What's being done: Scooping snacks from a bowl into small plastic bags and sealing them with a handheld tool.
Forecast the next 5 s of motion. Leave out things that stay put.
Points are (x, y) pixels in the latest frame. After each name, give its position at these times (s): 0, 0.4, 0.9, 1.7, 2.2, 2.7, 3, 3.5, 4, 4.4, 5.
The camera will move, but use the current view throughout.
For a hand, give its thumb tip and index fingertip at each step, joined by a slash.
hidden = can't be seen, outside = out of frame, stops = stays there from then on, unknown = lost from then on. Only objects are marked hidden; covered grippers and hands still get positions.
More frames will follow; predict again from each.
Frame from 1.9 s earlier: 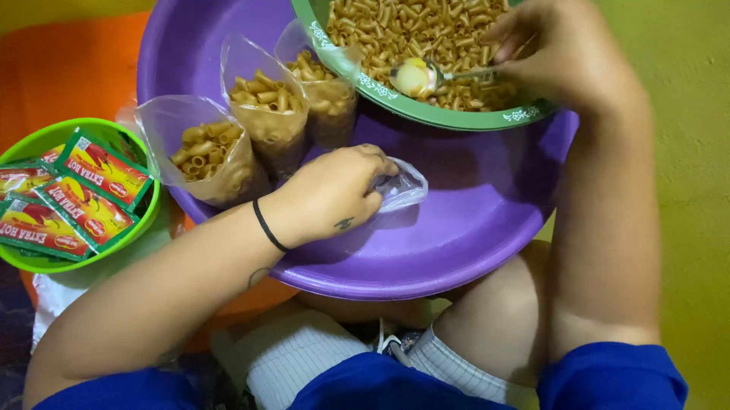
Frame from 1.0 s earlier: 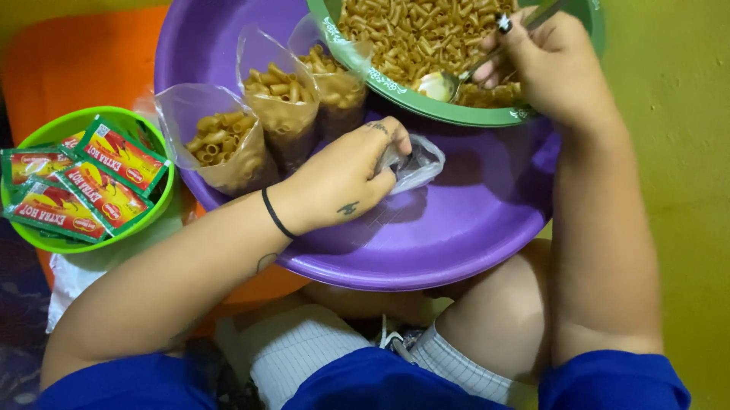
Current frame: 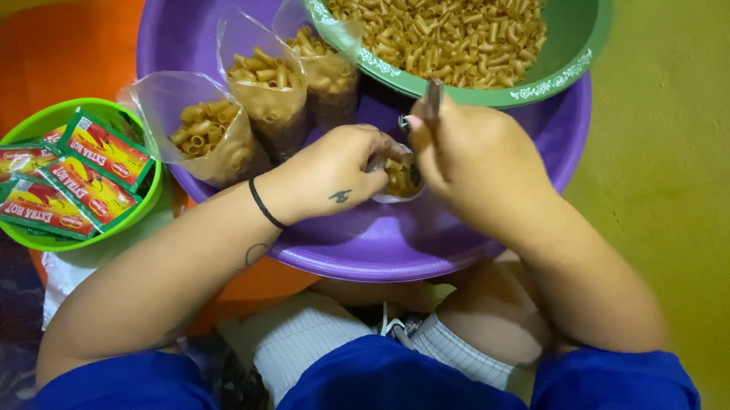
metal spoon: (427, 128) (431, 141) (415, 154) (485, 52) (518, 61) (456, 122) (427, 139) (411, 154) (430, 145) (510, 18) (507, 39)
right hand: (419, 128)/(422, 117) (440, 122)/(440, 118) (420, 139)/(425, 134) (524, 6)/(503, 31) outside/(544, 27) (464, 95)/(461, 88) (433, 125)/(440, 113) (421, 141)/(417, 136) (444, 131)/(441, 126) (532, 7)/outside outside/(525, 20)

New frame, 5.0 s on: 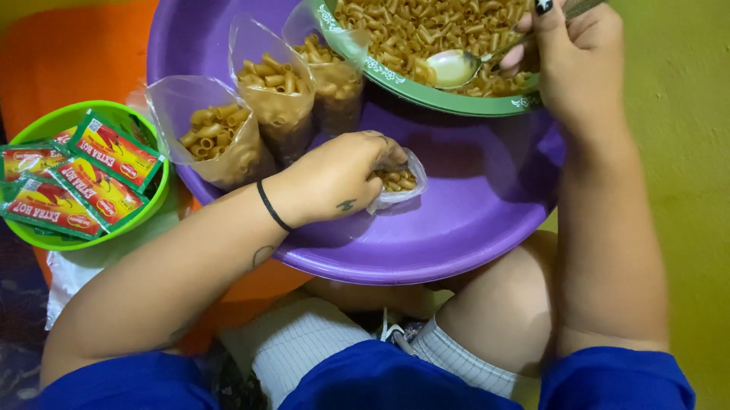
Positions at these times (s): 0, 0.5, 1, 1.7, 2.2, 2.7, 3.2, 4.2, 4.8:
metal spoon: (504, 49) (519, 85) (420, 163) (425, 158) (423, 162) (415, 169) (524, 49) (524, 45) (464, 133)
right hand: (540, 1)/(521, 31) (542, 46)/(533, 56) (429, 154)/(429, 145) (436, 146)/(437, 138) (432, 158)/(431, 143) (424, 159)/(427, 150) (569, 27)/(570, 19) outside/(547, 27) (481, 116)/(475, 113)

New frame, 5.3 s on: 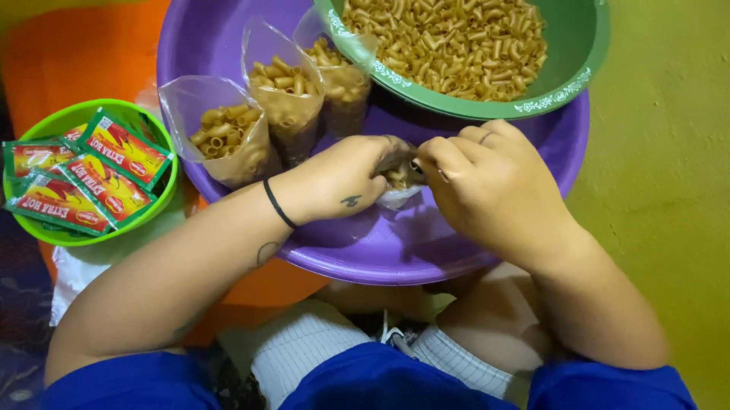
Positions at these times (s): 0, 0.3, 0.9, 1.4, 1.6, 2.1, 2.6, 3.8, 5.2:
metal spoon: (419, 167) (414, 173) (420, 170) (530, 38) (515, 52) (539, 50) (555, 61) (551, 85) (455, 178)
left hand: (373, 182)/(408, 160) (376, 186)/(408, 164) (377, 182)/(402, 161) (379, 182)/(405, 175) (379, 189)/(413, 177) (374, 190)/(411, 179) (382, 190)/(416, 176) (382, 188)/(411, 174) (384, 185)/(389, 183)
right hand: (427, 160)/(427, 155) (418, 169)/(419, 171) (421, 170)/(424, 161) (549, 32)/(546, 26) (533, 41)/(522, 38) (575, 9)/(559, 32) (608, 27)/(573, 47) (583, 49)/(572, 53) (467, 191)/(458, 182)

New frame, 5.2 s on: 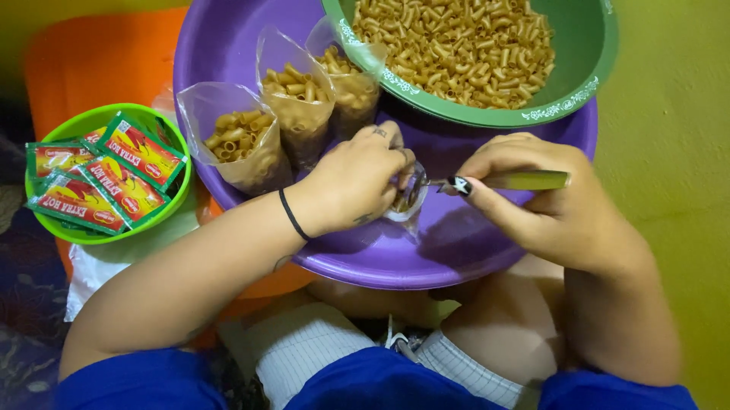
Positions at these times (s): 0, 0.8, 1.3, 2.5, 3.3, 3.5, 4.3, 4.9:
metal spoon: (462, 182) (453, 197) (459, 201) (455, 183) (460, 188) (457, 183) (456, 182) (570, 56)
small clear plastic bag: (407, 198) (400, 205) (395, 213) (405, 203) (415, 197) (413, 196) (414, 186) (414, 185)
left hand: (390, 187)/(395, 186) (383, 191)/(408, 188) (392, 190)/(394, 177) (391, 190)/(398, 164) (397, 176)/(399, 152) (394, 176)/(398, 148) (382, 184)/(414, 172) (384, 184)/(419, 170)
right hand: (473, 195)/(465, 186) (455, 213)/(443, 200) (461, 216)/(449, 206) (456, 198)/(448, 185) (467, 194)/(466, 189) (463, 192)/(460, 181) (458, 192)/(456, 185) (658, 46)/(651, 52)

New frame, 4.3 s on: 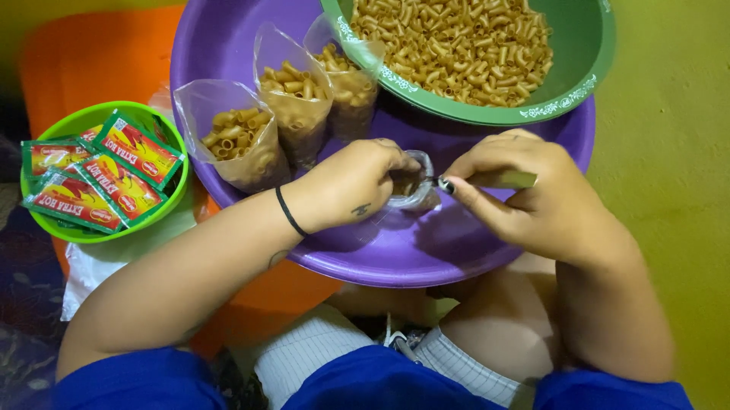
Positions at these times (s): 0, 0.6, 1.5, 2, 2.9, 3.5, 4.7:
metal spoon: (454, 180) (567, 54) (555, 68) (574, 69) (450, 193) (455, 199) (465, 186)
left hand: (380, 182)/(412, 171) (382, 182)/(418, 169) (385, 188)/(420, 171) (382, 191)/(419, 178) (386, 194)/(411, 180) (378, 191)/(412, 184) (391, 192)/(409, 186)
right hand: (456, 190)/(454, 183) (655, 44)/(648, 50) (593, 23)/(565, 56) (633, 21)/(604, 55) (451, 210)/(454, 196) (452, 219)/(445, 206) (470, 199)/(464, 193)

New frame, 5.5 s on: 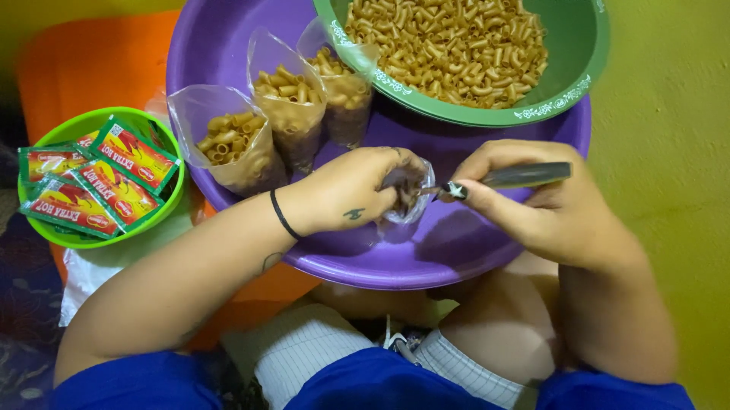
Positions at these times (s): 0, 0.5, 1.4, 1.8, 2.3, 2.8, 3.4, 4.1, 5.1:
metal spoon: (468, 184) (466, 182) (457, 191) (461, 189) (462, 186) (461, 177) (473, 163) (472, 161) (512, 138)
small clear plastic bag: (408, 196) (405, 196) (398, 209) (399, 210) (410, 206) (409, 200) (407, 194) stops
left hand: (383, 194)/(421, 179) (384, 199)/(416, 175) (389, 187)/(396, 172) (395, 196)/(388, 175) (391, 184)/(399, 166) (379, 189)/(392, 180) (374, 187)/(400, 177) (382, 191)/(408, 174) (380, 192)/(406, 173)
right hand: (471, 197)/(459, 194) (473, 193)/(461, 192) (472, 203)/(455, 203) (472, 202)/(453, 203) (471, 196)/(456, 196) (464, 186)/(452, 191) (479, 168)/(470, 168) (479, 171)/(468, 168) (525, 140)/(517, 127)

